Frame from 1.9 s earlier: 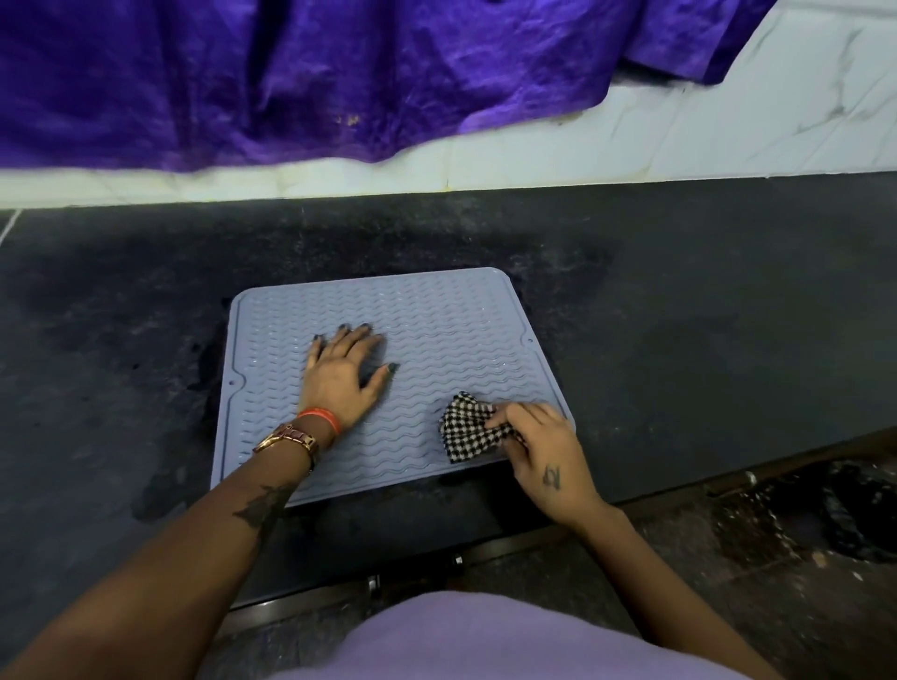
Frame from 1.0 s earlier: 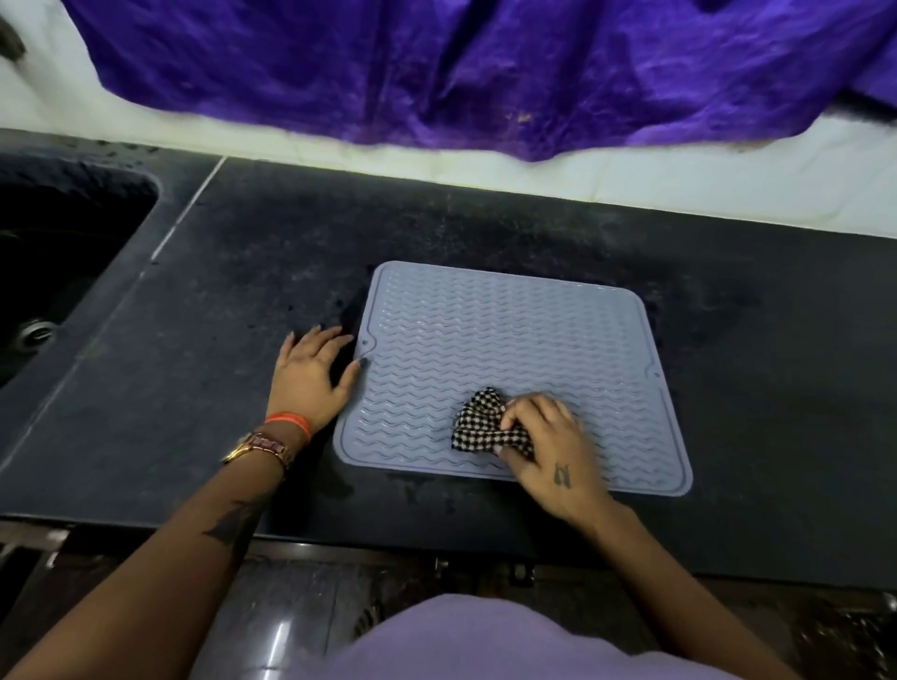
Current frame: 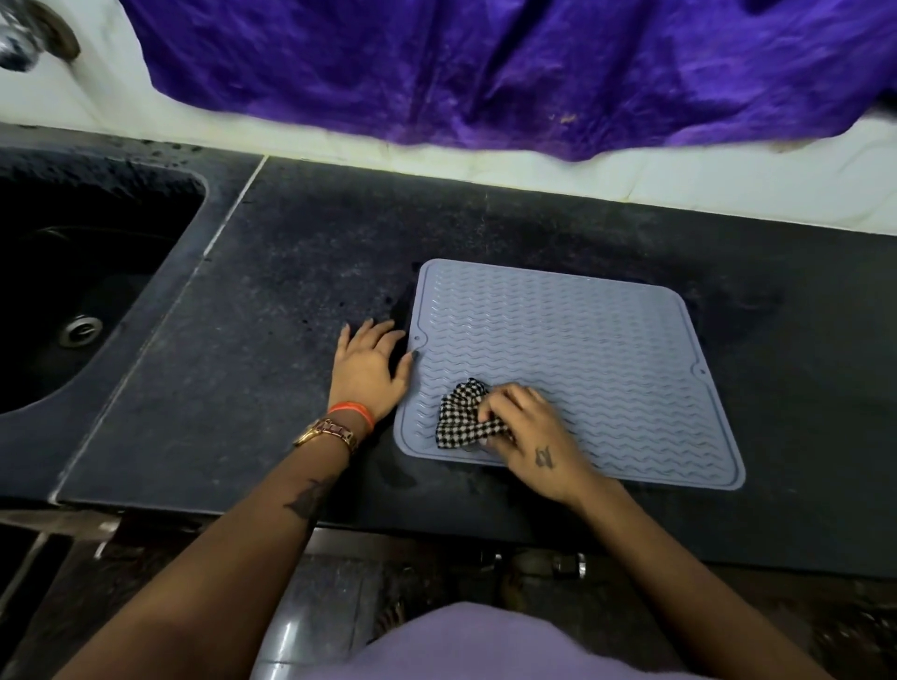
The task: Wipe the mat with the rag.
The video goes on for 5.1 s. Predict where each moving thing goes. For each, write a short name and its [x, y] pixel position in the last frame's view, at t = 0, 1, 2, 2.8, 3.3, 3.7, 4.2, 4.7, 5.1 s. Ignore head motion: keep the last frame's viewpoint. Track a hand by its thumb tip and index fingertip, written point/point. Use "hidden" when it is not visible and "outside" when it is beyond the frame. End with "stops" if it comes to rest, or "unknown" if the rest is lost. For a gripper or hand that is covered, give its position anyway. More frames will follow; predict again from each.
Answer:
black-and-white checkered rag: [468, 415] [423, 371] [432, 305] [433, 274] [454, 269] [486, 274] [494, 284] [495, 300] [498, 310]
left hand: [410, 350]/[400, 330] [385, 336]/[381, 322] [404, 343]/[385, 319] stops
right hand: [484, 440]/[481, 417] [441, 391]/[418, 369] [465, 302]/[432, 293] [463, 273]/[426, 259] [486, 282]/[451, 255] [519, 287]/[485, 259] [519, 305]/[494, 276] [523, 324]/[487, 298] [523, 332]/[491, 308]

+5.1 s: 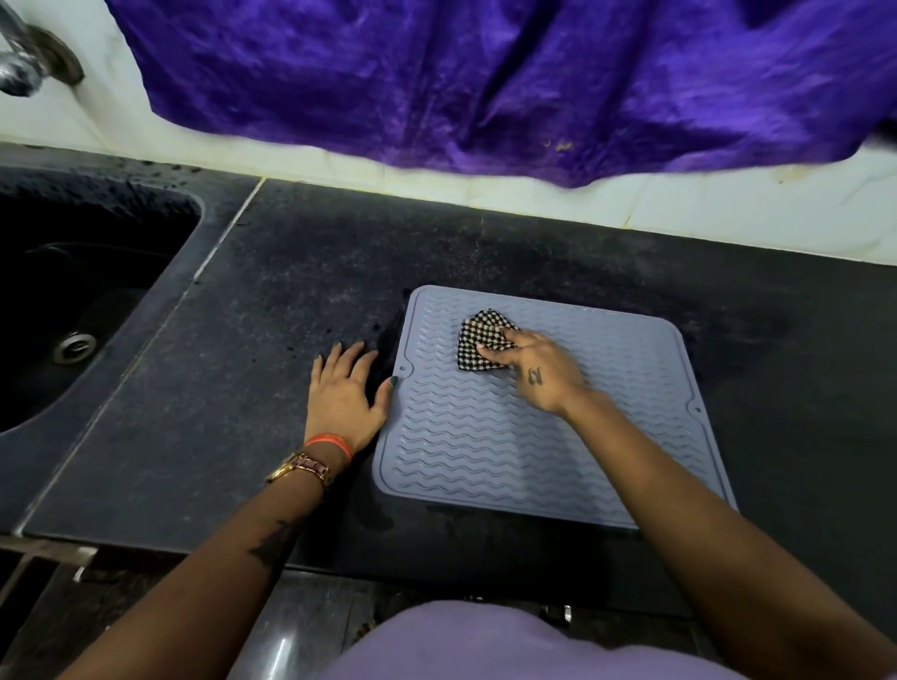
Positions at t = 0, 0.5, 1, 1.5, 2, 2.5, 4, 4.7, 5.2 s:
black-and-white checkered rag: [486, 341] [477, 380] [472, 403] [469, 439] [470, 469] [492, 494] [558, 424] [557, 352] [565, 321]
left hand: [389, 378]/[371, 350] [388, 379]/[372, 352] [388, 379]/[372, 352] [388, 380]/[371, 353] [387, 382]/[373, 353] [387, 383]/[375, 354] [425, 376]/[432, 343] [449, 352]/[443, 332] [450, 353]/[443, 332]
right hand: [512, 364]/[479, 338] [509, 409]/[471, 377] [508, 417]/[473, 392] [511, 456]/[473, 434] [510, 490]/[467, 474] [536, 516]/[501, 491] [596, 436]/[567, 405] [592, 368]/[559, 345] [603, 339]/[564, 317]

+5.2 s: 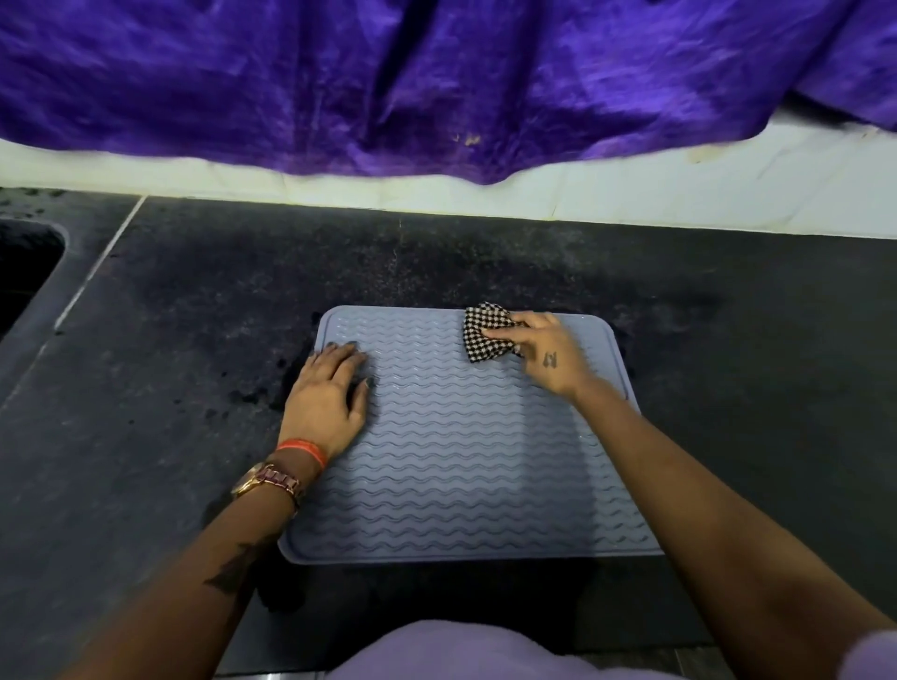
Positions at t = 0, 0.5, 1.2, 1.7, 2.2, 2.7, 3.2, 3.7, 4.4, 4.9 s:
black-and-white checkered rag: [492, 331] [529, 319] [534, 359] [543, 399] [549, 455] [556, 519] [588, 510] [582, 453] [575, 385] [563, 362]
right hand: [532, 346]/[490, 327] [568, 324]/[527, 309] [567, 399]/[530, 357] [585, 431]/[542, 395] [606, 486]/[554, 447] [608, 554]/[555, 527] [645, 554]/[590, 514] [628, 498]/[584, 460] [627, 414]/[580, 378] [602, 384]/[576, 346]

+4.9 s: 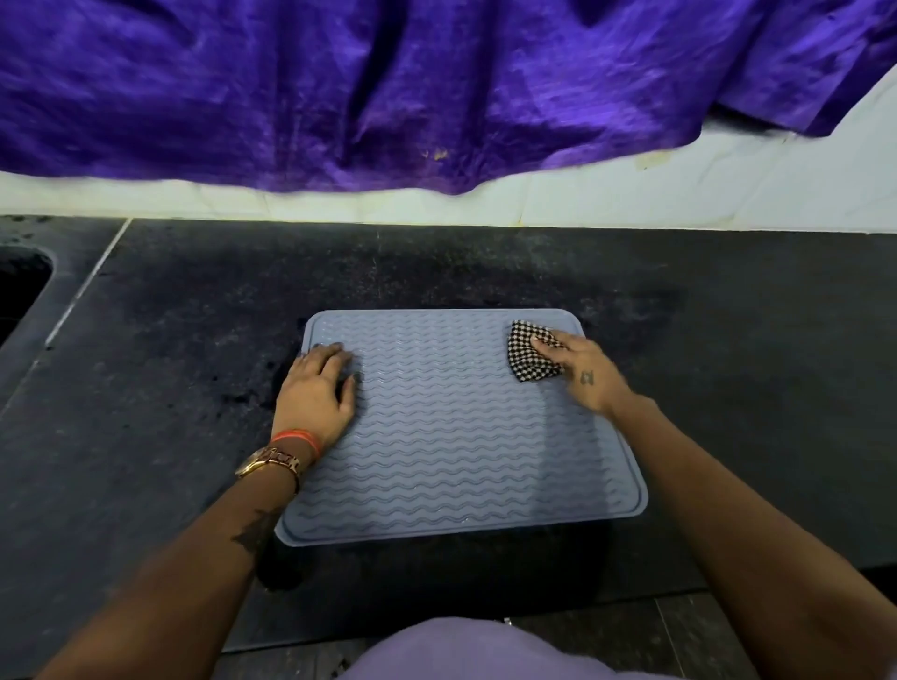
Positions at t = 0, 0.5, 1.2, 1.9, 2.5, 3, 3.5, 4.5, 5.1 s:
black-and-white checkered rag: [535, 351] [526, 330] [526, 317] [561, 312] [564, 356] [578, 400] [586, 432] [545, 471] [489, 491]
left hand: [352, 380]/[345, 360] [351, 380]/[345, 360] [352, 380]/[345, 359] [353, 380]/[345, 359] [353, 380]/[344, 358] [353, 382]/[345, 359] [354, 383]/[344, 357] [308, 411]/[322, 386] [302, 405]/[308, 383]
right hand: [572, 368]/[546, 335] [541, 351]/[526, 316] [530, 335]/[526, 312] [562, 325]/[563, 311] [558, 368]/[567, 346] [569, 412]/[587, 394] [573, 451]/[601, 441] [547, 505]/[551, 478] [492, 517]/[493, 491]

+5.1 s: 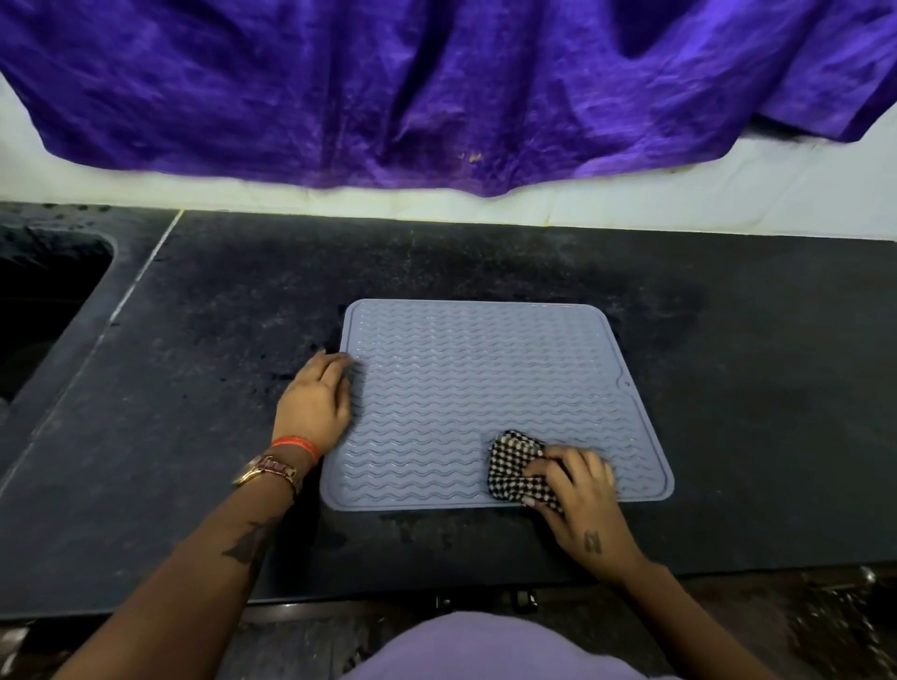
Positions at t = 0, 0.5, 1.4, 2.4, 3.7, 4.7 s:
black-and-white checkered rag: [521, 468] [467, 477] [352, 472] [377, 397] [366, 370] [357, 308]
left hand: [344, 384]/[349, 364] [343, 383]/[348, 366] [338, 374]/[340, 359] [321, 357]/[329, 349] stops
right hand: [525, 492]/[526, 469] [475, 497]/[475, 473] [358, 495]/[357, 465] [372, 385]/[373, 372] [367, 382]/[353, 353] [376, 309]/[355, 287]

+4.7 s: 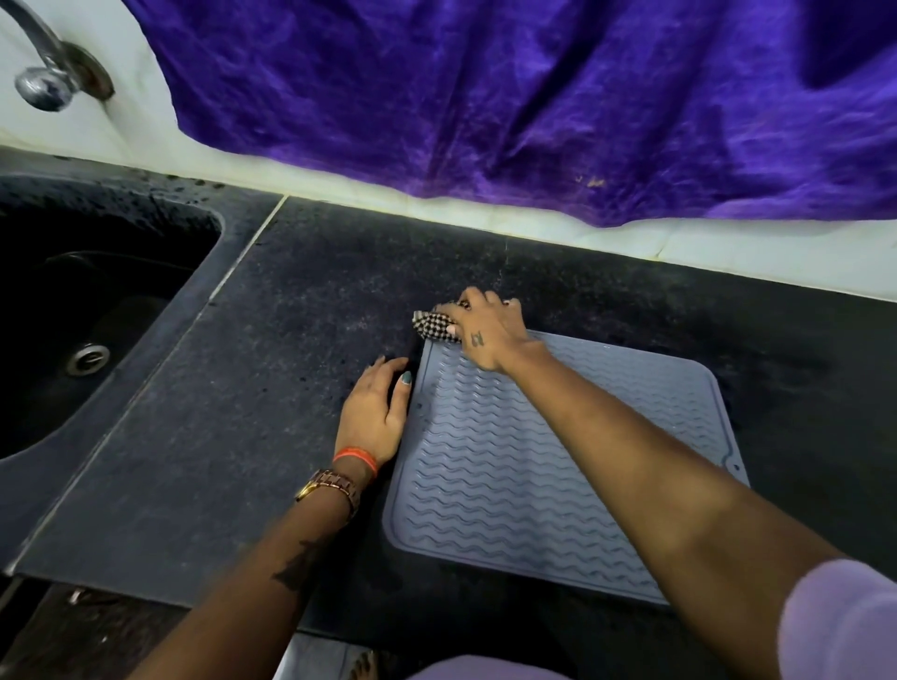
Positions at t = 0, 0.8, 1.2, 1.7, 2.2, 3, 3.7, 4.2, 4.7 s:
black-and-white checkered rag: [442, 325] [456, 321] [500, 324] [446, 330] [478, 331] [541, 340] [630, 358] [684, 379] [703, 420]
left hand: [405, 376]/[405, 361] [409, 396]/[415, 378] [409, 396]/[415, 378] [410, 397]/[414, 380] [411, 397]/[421, 376] stops
right hand: [461, 330]/[442, 303] [480, 335]/[467, 304] [512, 337]/[515, 310] [463, 343]/[456, 318] [488, 334]/[492, 318] [553, 341]/[559, 327] [638, 354]/[647, 343] [699, 367]/[705, 364] [709, 403]/[721, 405]

